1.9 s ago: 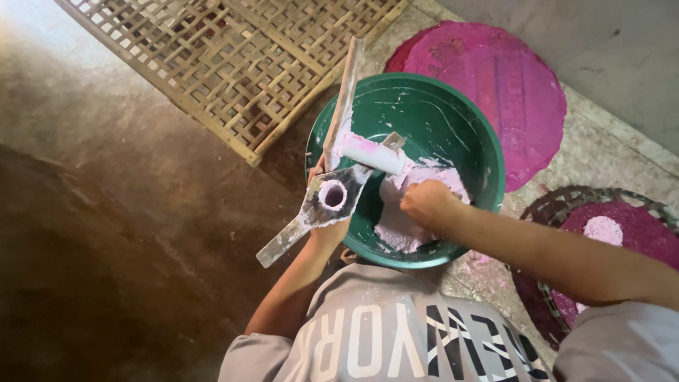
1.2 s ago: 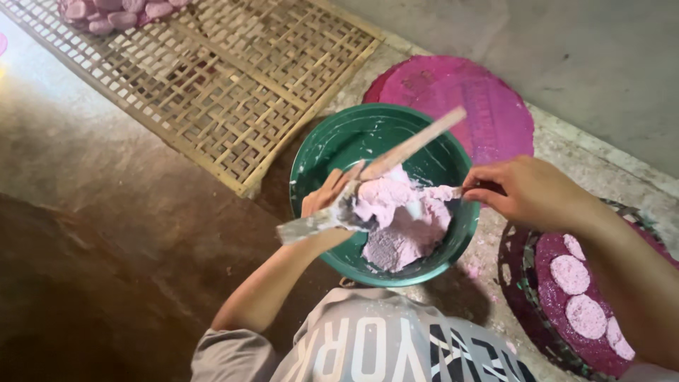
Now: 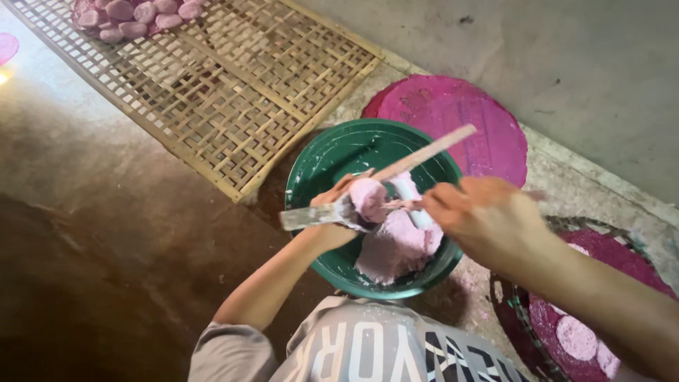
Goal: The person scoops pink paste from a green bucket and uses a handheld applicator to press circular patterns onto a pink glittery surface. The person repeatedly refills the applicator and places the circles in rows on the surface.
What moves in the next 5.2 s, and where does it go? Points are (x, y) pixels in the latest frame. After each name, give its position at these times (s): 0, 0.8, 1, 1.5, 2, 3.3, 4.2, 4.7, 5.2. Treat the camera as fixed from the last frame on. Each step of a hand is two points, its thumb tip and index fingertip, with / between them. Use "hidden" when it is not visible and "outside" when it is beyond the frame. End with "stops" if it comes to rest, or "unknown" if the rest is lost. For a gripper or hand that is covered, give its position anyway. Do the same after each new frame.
wooden hand press with brass nozzle: (364, 199) (362, 199) (350, 190) (342, 179) (334, 153) (558, 328) outside outside outside
paste-covered spatula with wooden handle: (405, 205) (389, 214) (403, 187) (375, 199) (356, 207) (366, 252) stops
white ring mold: (612, 302) (612, 302) (612, 302) (612, 302) (612, 302) (612, 302) (640, 335) (658, 338) outside
left hand: (374, 211)/(376, 184) (366, 220)/(362, 167) (354, 195)/(341, 149) (349, 195)/(337, 156) (336, 175)/(313, 124) (498, 321)/(509, 303) (617, 344)/(630, 334) (654, 339)/(674, 331) (678, 279)/outside
right hand: (448, 214)/(434, 204) (427, 229)/(424, 221) (471, 206)/(460, 195) (422, 214)/(414, 204) (389, 229)/(381, 206) (651, 381)/outside outside outside outside

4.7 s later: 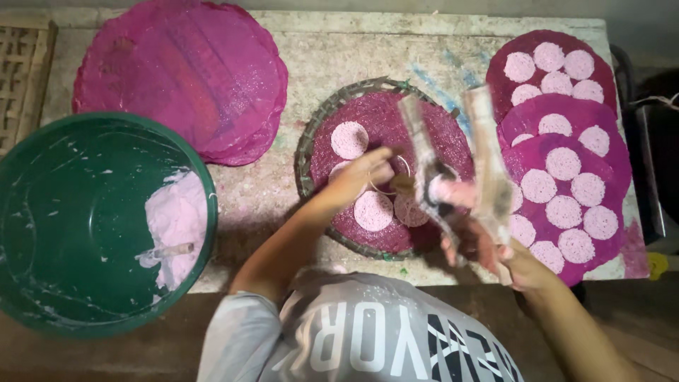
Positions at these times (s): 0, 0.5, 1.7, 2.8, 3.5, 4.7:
wooden hand press with brass nozzle: (458, 189) (419, 177) (394, 159) (391, 150) (471, 154) (450, 152)
white ring mold: (390, 174) (354, 154) (354, 154) (354, 154) (376, 172) (406, 144)
left hand: (385, 178)/(402, 157) (338, 132)/(357, 97) (320, 99)/(334, 99) (321, 85)/(337, 82) (378, 184)/(372, 133) (391, 63)/(439, 68)
right hand: (498, 250)/(445, 226) (484, 206)/(447, 214) (431, 165)/(424, 206) (426, 162)/(428, 194) (491, 214)/(469, 169) (493, 168)/(466, 196)

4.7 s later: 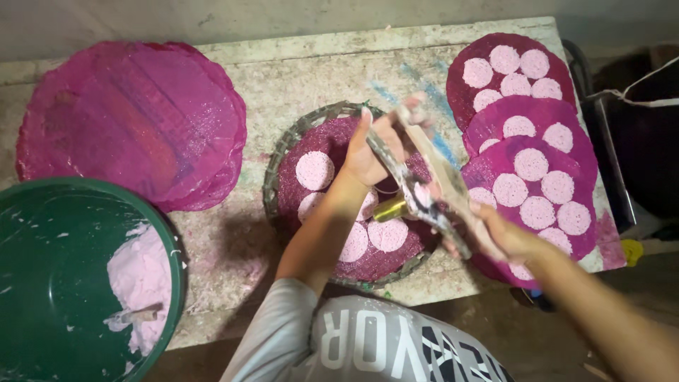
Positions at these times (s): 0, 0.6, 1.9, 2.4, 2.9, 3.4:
wooden hand press with brass nozzle: (430, 191) (399, 166) (396, 149) (468, 162) (552, 226) (508, 213)
white ring mold: (387, 175) (387, 175) (387, 175) (388, 175) (362, 149) (349, 173)
left hand: (361, 111)/(409, 111) (334, 115)/(345, 122) (335, 100)/(347, 108) (382, 193)/(385, 143) (368, 176)/(355, 121) (361, 210)/(361, 174)
right hand: (473, 201)/(451, 228) (435, 172)/(449, 210) (429, 165)/(436, 186) (493, 215)/(456, 208) (564, 277)/(522, 260) (498, 266)/(487, 261)

